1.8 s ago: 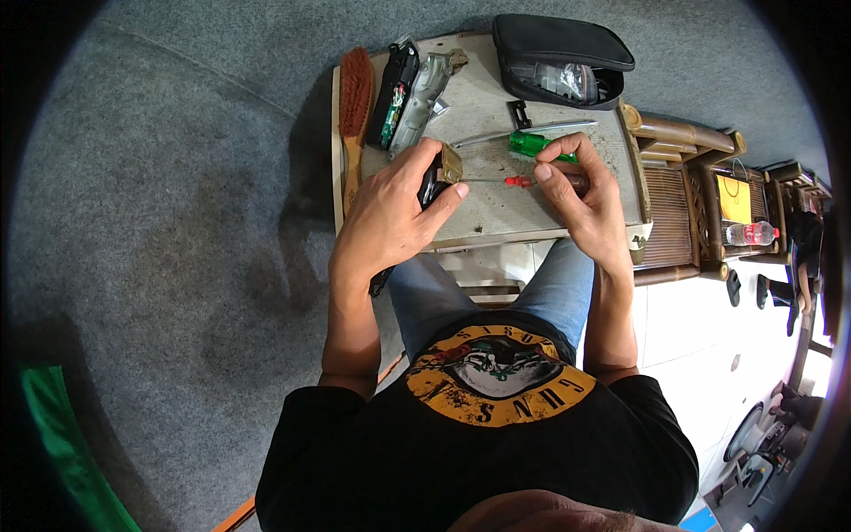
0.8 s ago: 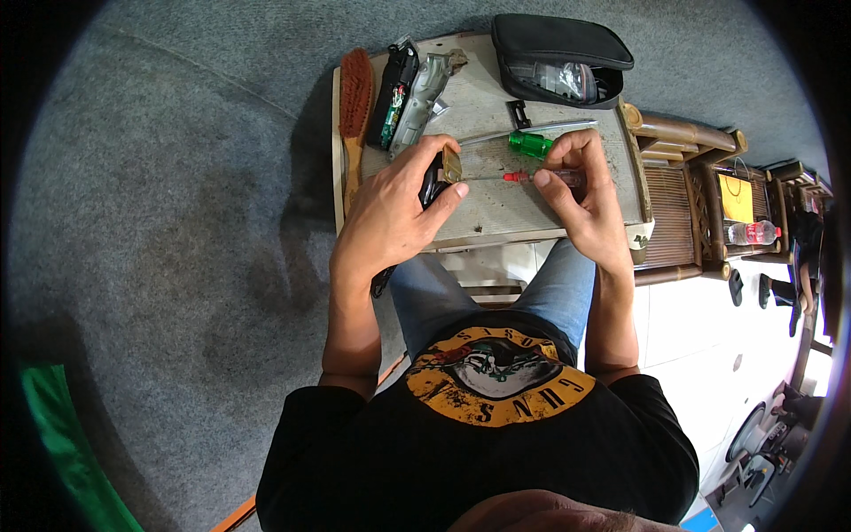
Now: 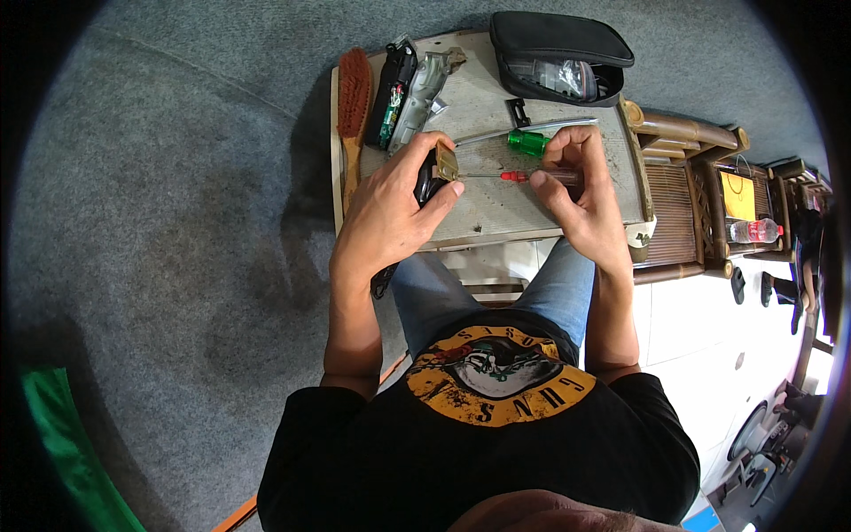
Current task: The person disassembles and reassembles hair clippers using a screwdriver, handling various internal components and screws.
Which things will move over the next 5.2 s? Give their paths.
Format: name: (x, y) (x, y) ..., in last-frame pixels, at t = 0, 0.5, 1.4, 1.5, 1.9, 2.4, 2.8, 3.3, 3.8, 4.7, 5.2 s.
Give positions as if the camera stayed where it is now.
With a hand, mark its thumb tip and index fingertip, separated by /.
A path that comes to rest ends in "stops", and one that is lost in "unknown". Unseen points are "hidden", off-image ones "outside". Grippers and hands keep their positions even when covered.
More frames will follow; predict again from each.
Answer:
maroon hair clipper: (422, 196) (421, 196) (421, 195) (421, 195) (421, 195) (420, 194) (420, 194) (420, 193) (424, 193) (426, 195) (473, 214)
red-handled screwdriver: (517, 177) (518, 174) (517, 177) (517, 179) (516, 171) (515, 171) (516, 171) (517, 172) (517, 174) (476, 243) (529, 227)
left hand: (459, 185)/(446, 151) (459, 184)/(446, 150) (460, 182)/(444, 145) (459, 182)/(444, 146) (460, 182)/(445, 146) (459, 182)/(444, 148) (459, 182)/(444, 148) (460, 182)/(445, 148) (463, 184)/(450, 145) (416, 133)/(397, 109) (392, 144)/(458, 116)
right hand: (535, 169)/(551, 148) (532, 170)/(548, 144) (531, 173)/(544, 146) (531, 177)/(544, 150) (528, 176)/(537, 168) (530, 170)/(540, 171) (532, 163)/(542, 173) (531, 171)/(540, 170) (520, 189)/(529, 168) (428, 285)/(468, 228) (516, 283)/(503, 240)

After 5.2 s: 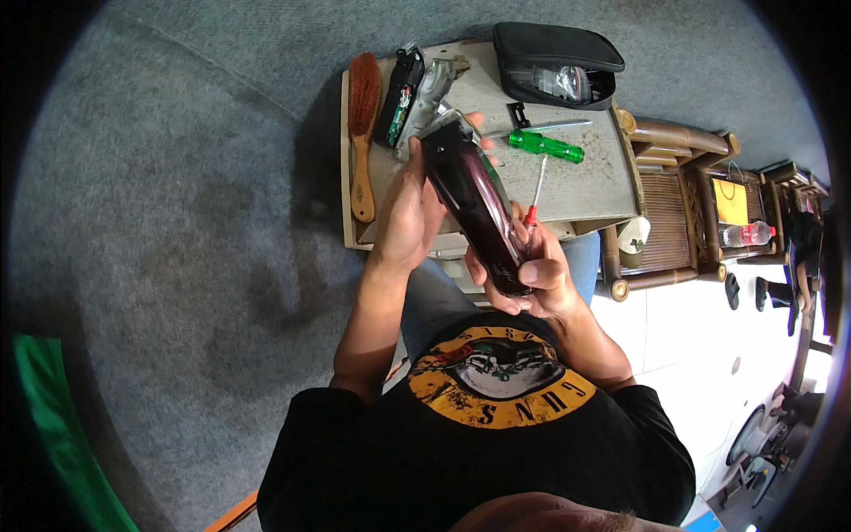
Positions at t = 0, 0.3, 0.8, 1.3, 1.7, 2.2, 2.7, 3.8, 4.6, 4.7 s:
maroon hair clipper: (479, 206) (488, 214) (481, 243) (481, 250) (492, 241) (486, 243) (498, 238) (491, 261) (498, 268) (497, 269)
red-handled screwdriver: (531, 218) (524, 227) (531, 233) (532, 242) (539, 235) (539, 243) (544, 239) (570, 192) (566, 198) (568, 200)
left hand: (405, 138)/(464, 117) (397, 145)/(470, 118) (394, 171)/(486, 171) (392, 178)/(483, 182) (416, 190)/(490, 148) (449, 261)/(465, 149) (460, 243)/(469, 135) (491, 213)/(486, 162) (506, 228)/(493, 185) (507, 229)/(492, 186)
right hand: (520, 270)/(506, 232) (541, 242)/(470, 222) (511, 256)/(518, 247) (511, 263)/(517, 254) (524, 249)/(519, 245) (502, 269)/(522, 253) (529, 254)/(494, 216) (517, 184)/(505, 187) (527, 188)/(520, 198) (526, 189)/(520, 199)

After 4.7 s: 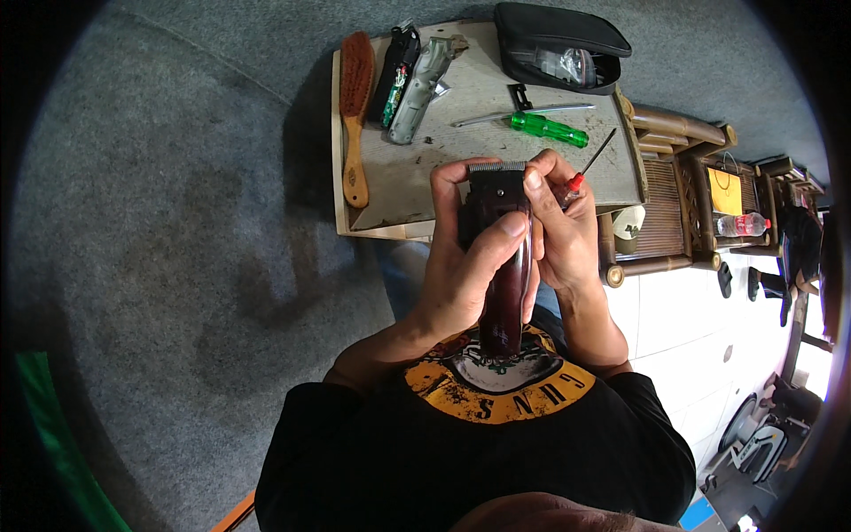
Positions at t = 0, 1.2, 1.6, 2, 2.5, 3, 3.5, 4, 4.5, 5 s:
maroon hair clipper: (501, 257) (399, 265) (402, 268) (409, 270) (408, 270) (414, 271) (416, 274) (419, 283) stops
red-handled screwdriver: (574, 185) (510, 213) (521, 230) (519, 234) (526, 230) (519, 234) (525, 232) (528, 241) (527, 241) (528, 229)
left hand: (515, 215)/(495, 169) (349, 270)/(415, 212) (355, 271)/(421, 230) (363, 272)/(430, 234) (362, 265)/(429, 229) (365, 266)/(435, 235) (374, 257)/(441, 228) (372, 275)/(444, 249) (370, 283)/(445, 246) (375, 273)/(446, 235)
right hand: (532, 173)/(524, 184) (507, 235)/(506, 207) (526, 244)/(530, 225) (520, 245)/(518, 224) (523, 221)/(515, 216) (524, 247)/(505, 247) (524, 230)/(497, 219) (525, 261)/(535, 239) (521, 252)/(538, 240) (517, 241)/(532, 236)

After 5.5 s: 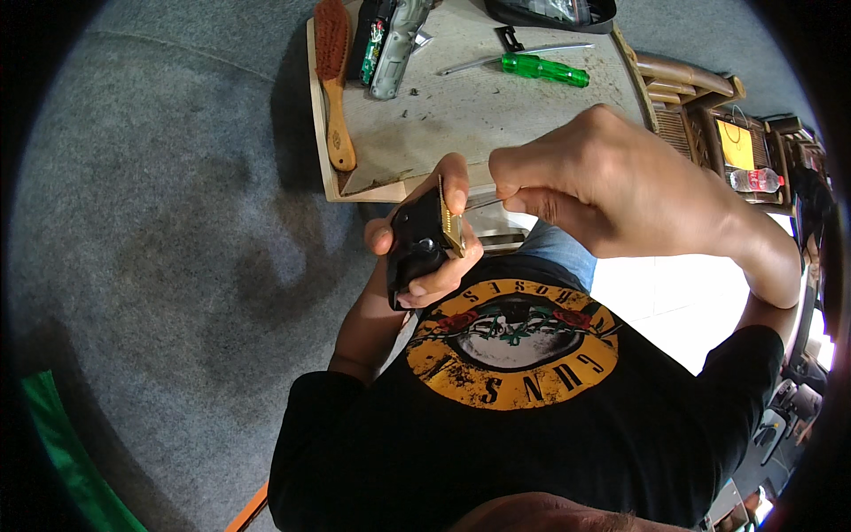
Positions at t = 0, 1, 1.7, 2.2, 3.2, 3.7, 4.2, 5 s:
maroon hair clipper: (422, 241) (435, 236) (480, 174) (496, 187) (490, 184) (479, 161) (492, 80) (468, 45)
red-handled screwdriver: (529, 190) (533, 190) (548, 206) (558, 219) (548, 217) hidden hidden (503, 64)
left hand: (371, 241)/(450, 202) (389, 206)/(475, 183) (466, 135)/(446, 98) (380, 123)/(483, 113) (383, 122)/(488, 113) (436, 148)/(475, 132) (386, 91)/(363, 69) (414, 76)/(368, 42)
right hand: (527, 209)/(531, 203) (511, 199)/(478, 182) (480, 246)/(476, 190) (513, 230)/(482, 207) (499, 226)/(477, 184) (483, 210)/(482, 172) (484, 90)/(489, 87) (460, 26)/(462, 59)

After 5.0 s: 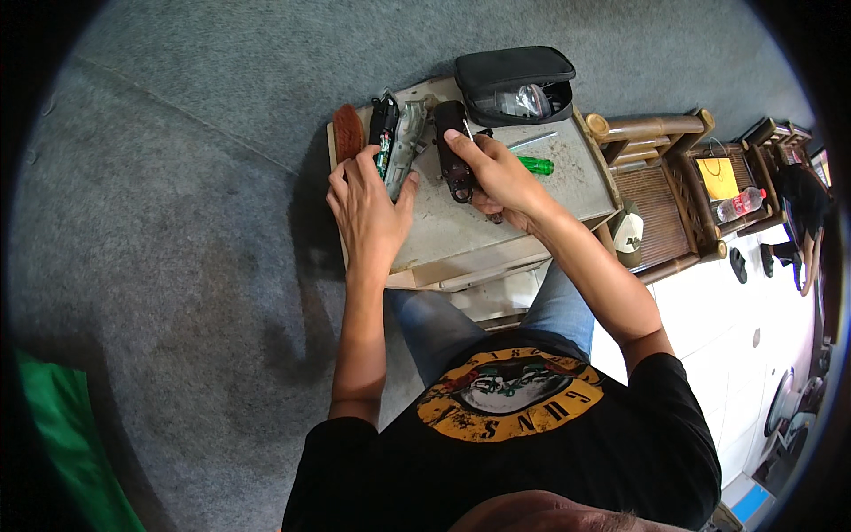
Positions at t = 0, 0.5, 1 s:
red-handled screwdriver: (484, 162) (492, 178) (476, 178)
grey clipper housing shell: (404, 148) (401, 144) (385, 135)
left hand: (415, 178)/(376, 149) (405, 171)/(370, 144) (392, 151)/(365, 139)
right hand: (447, 135)/(452, 161) (449, 185)/(480, 142) (444, 182)/(475, 133)

